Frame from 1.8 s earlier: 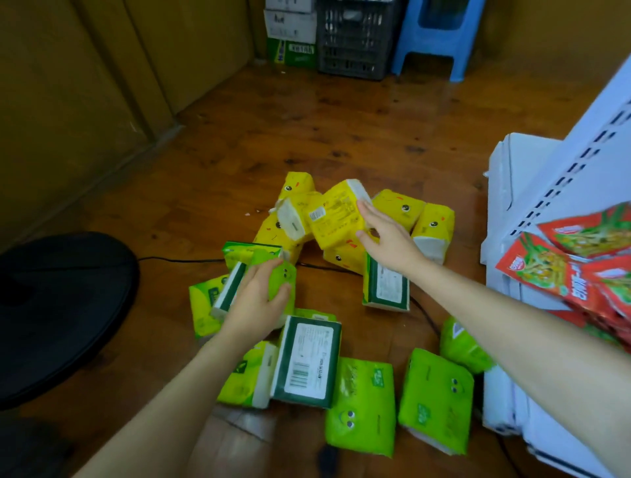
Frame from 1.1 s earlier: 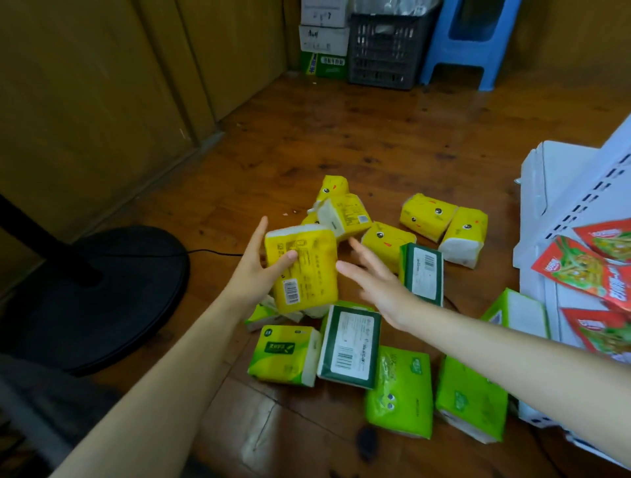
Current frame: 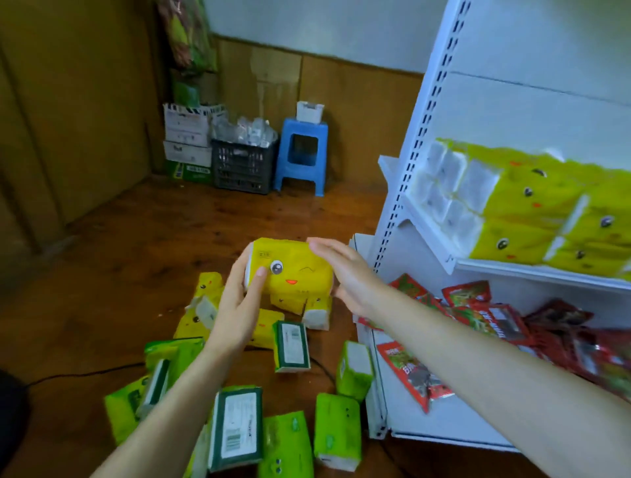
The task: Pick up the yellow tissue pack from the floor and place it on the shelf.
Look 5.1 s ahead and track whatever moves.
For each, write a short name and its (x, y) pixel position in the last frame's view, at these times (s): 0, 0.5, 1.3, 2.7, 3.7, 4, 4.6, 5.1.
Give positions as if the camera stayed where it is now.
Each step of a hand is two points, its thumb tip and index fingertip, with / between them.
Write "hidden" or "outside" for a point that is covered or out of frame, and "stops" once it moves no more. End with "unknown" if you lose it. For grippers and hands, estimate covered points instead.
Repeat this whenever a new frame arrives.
yellow tissue pack: (290, 268) (591, 72) outside outside hidden hidden hidden hidden
yellow tissue pack: (317, 310) (317, 310) (317, 310) (317, 310) (317, 310) (317, 310) (318, 303) (224, 317)
left hand: (262, 265)/(266, 242) (533, 89)/(501, 31) outside outside/(607, 139) (214, 369)/(214, 362) (249, 364)/(249, 358) (270, 350)/(270, 346) (226, 317)/(208, 329)
right hand: (302, 243)/(297, 241) (555, 57)/(550, 49) outside outside (307, 329)/(311, 317) (316, 310)/(317, 302) (314, 310)/(319, 298) (233, 351)/(233, 316)

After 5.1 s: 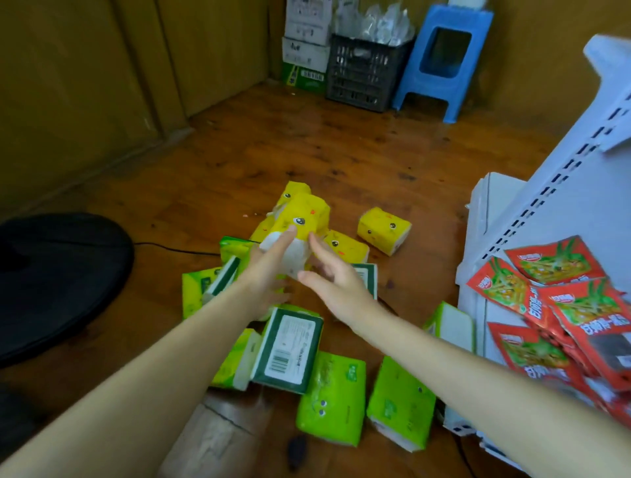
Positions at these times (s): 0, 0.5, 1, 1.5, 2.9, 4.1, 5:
yellow tissue pack: (297, 230) (297, 263) (313, 273) (304, 272) hidden outside hidden
left hand: (295, 227)/(276, 238) (296, 259)/(253, 225) (292, 252)/(290, 260) (286, 258)/(284, 253) unknown
right hand: (295, 270)/(305, 229) (338, 247)/(333, 264) (333, 264)/(328, 255) (325, 259)/(324, 256) unknown

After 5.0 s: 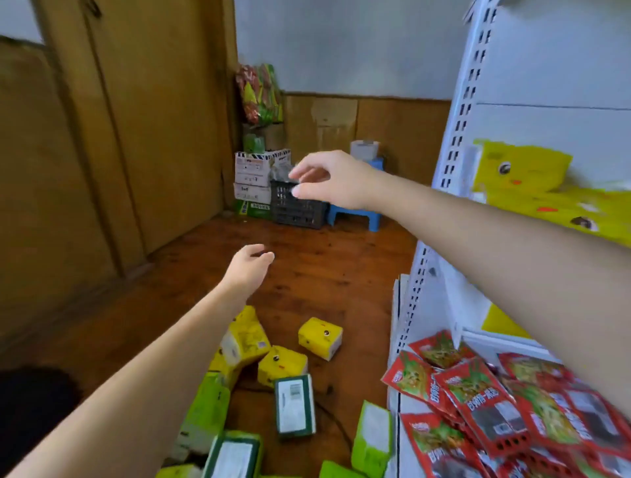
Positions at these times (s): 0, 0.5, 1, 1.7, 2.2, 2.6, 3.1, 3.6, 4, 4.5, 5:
yellow tissue pack: (246, 339) (246, 339) (246, 339) (246, 339) (226, 358) (167, 354) (106, 377) (138, 377) (162, 386) (181, 377) (153, 347)
left hand: (271, 252)/(264, 246) (144, 413)/(138, 401) (143, 422)/(143, 404) (152, 440)/(148, 424) (161, 420)/(153, 402) (156, 406)/(117, 359) (127, 398)/(76, 357) (147, 397)/(125, 349) (137, 422)/(168, 353) (162, 379)/(126, 349) (122, 348)/(127, 340)
right hand: (288, 189)/(286, 178) (268, 384)/(276, 364) (241, 380)/(249, 360) (215, 380)/(233, 355) (225, 377)/(231, 351) (177, 380)/(181, 345) (116, 415)/(119, 381) (142, 380)/(137, 377) (173, 367)/(179, 370) (208, 356)/(203, 356) (166, 324)/(188, 302)

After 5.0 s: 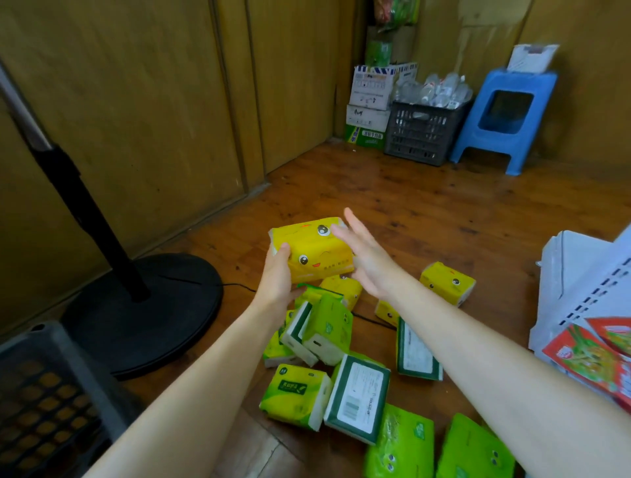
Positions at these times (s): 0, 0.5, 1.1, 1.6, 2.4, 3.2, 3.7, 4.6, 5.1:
yellow tissue pack: (313, 249) (394, 46) hidden hidden hidden hidden hidden hidden hidden
yellow tissue pack: (387, 311) (387, 311) (387, 311) (387, 311) (387, 311) (387, 311) (387, 311) (413, 305) (423, 289)
left hand: (285, 243)/(284, 237) (383, 86)/(367, 45) outside outside outside (363, 312)/(353, 281) (395, 311)/(383, 294) (405, 320)/(397, 301) (407, 311)/(403, 271)
right hand: (328, 227)/(343, 211) (392, 72)/(412, 23) unknown

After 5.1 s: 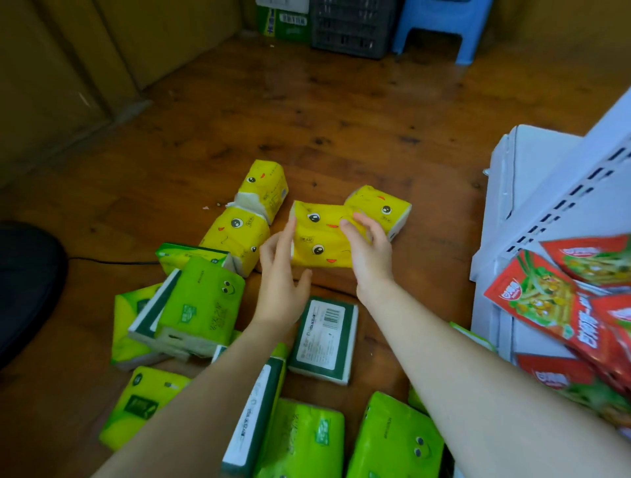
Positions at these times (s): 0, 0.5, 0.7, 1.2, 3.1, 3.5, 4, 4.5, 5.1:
yellow tissue pack: (326, 235) outside hidden hidden hidden hidden hidden hidden hidden
yellow tissue pack: (235, 239) (235, 239) (235, 239) (235, 239) (235, 239) (235, 239) (235, 239) (236, 237) (274, 243)
left hand: (307, 269)/(290, 212) (134, 40)/outside unknown
right hand: (339, 218)/(345, 211) outside unknown

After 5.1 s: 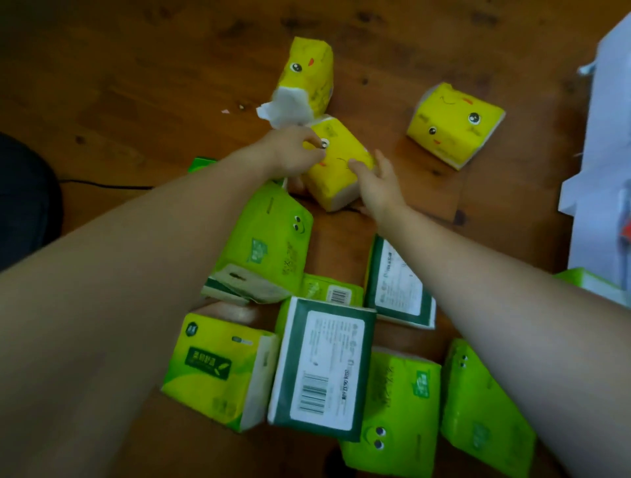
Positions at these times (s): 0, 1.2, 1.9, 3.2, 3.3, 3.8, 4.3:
yellow tissue pack: (330, 163) (458, 123) hidden hidden hidden hidden hidden
left hand: (321, 151)/(318, 143) (438, 126)/(406, 83) unknown
right hand: (348, 158)/(372, 149) (490, 137)/(540, 87) unknown

